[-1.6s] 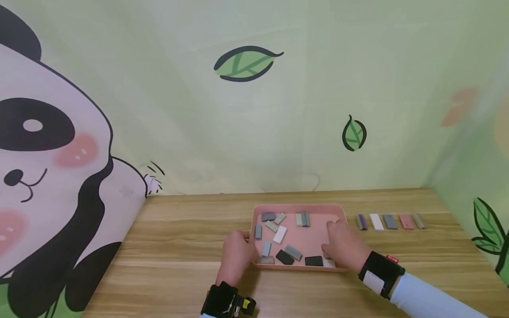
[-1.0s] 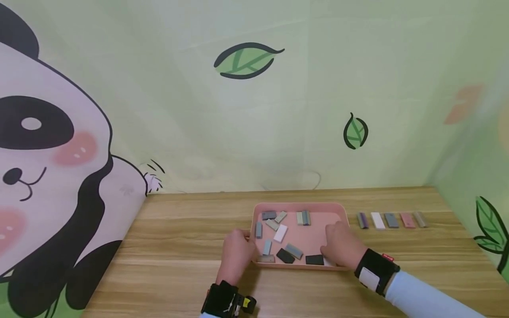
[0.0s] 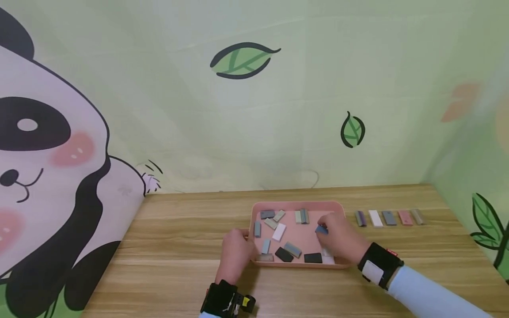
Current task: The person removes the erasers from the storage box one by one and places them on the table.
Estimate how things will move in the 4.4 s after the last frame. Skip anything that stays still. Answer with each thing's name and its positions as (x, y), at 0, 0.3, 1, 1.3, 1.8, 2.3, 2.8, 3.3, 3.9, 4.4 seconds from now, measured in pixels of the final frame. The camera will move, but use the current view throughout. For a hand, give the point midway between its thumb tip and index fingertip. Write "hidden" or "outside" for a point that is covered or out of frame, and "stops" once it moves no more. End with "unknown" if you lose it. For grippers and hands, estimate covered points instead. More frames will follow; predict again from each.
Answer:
blue eraser: (321, 231) (332, 216) (389, 212) (410, 220) (424, 228) (424, 230) (425, 232) stops
right hand: (309, 227) (316, 210) (371, 205) (389, 211) (405, 221) (406, 223) (394, 218) (330, 217) (316, 242) (317, 246)

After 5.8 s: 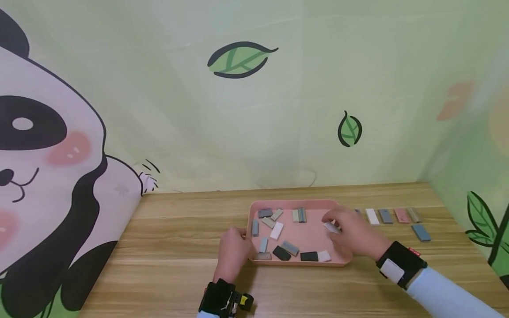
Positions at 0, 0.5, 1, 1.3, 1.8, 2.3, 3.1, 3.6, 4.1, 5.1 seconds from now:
white eraser: (332, 228) (379, 221) (405, 228) (406, 228) (405, 228) (405, 229) (407, 233) stops
right hand: (316, 223) (361, 214) (387, 220) (390, 222) (389, 223) (387, 223) (313, 207) (300, 216) (292, 217) (290, 219)

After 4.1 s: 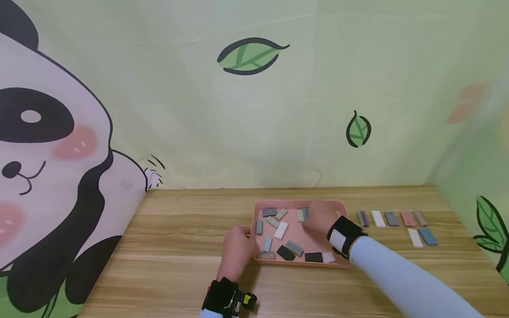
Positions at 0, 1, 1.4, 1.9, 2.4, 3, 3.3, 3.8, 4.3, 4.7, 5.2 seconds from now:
gray-green striped eraser: (305, 214) (304, 221) (307, 225) (315, 231) (346, 216) (399, 221) (396, 227) (396, 229) (396, 228) (397, 231) (399, 235)
right hand: (297, 217) (295, 219) (298, 224) (305, 227) (334, 213) (382, 223) (385, 225) (384, 227) (383, 226) (372, 215) (325, 224)

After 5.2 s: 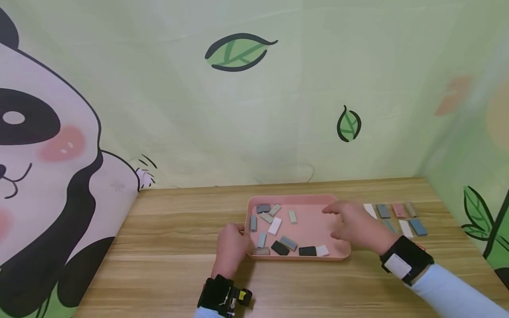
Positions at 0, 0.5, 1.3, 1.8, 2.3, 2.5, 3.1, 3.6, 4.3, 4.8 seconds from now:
white eraser with a small mark: (322, 250) (322, 250) (314, 244) (316, 241) (319, 234) (322, 230) (352, 212) (368, 220) (369, 225) (370, 224)
right hand: (318, 219) (309, 236) (302, 240) (306, 238) (306, 232) (309, 228) (337, 208) (355, 217) (359, 224) (360, 223)

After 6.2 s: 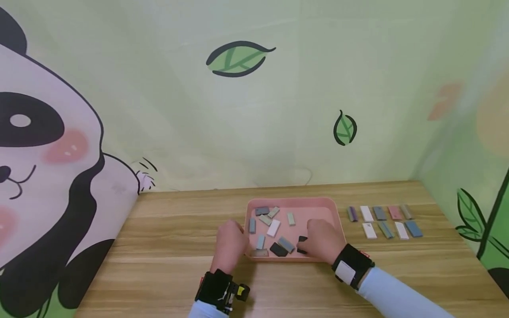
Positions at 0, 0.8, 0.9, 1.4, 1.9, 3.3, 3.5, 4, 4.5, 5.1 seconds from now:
black eraser: (302, 245) (297, 241) (296, 242) (301, 239) (333, 211) (352, 223) (353, 223) hidden hidden hidden
left hand: (246, 230) (246, 230) (246, 230) (246, 230) (247, 230) (246, 231) (246, 231) (246, 232) (253, 215) (271, 218)
right hand: (297, 235) (290, 238) (288, 238) (293, 235) (322, 207) (343, 221) (343, 220) (329, 217) stops

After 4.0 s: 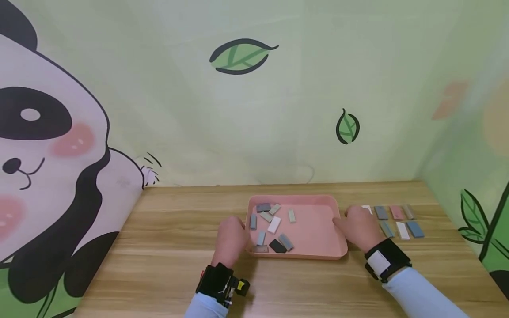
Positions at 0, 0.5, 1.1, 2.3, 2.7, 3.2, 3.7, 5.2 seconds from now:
white eraser: (274, 224) (274, 224) (277, 221) (275, 220) (241, 205) (226, 213) (226, 214) (226, 218)
left hand: (247, 228) (254, 212) (272, 215) (269, 219) (239, 205) (226, 215) (225, 215) (287, 235)

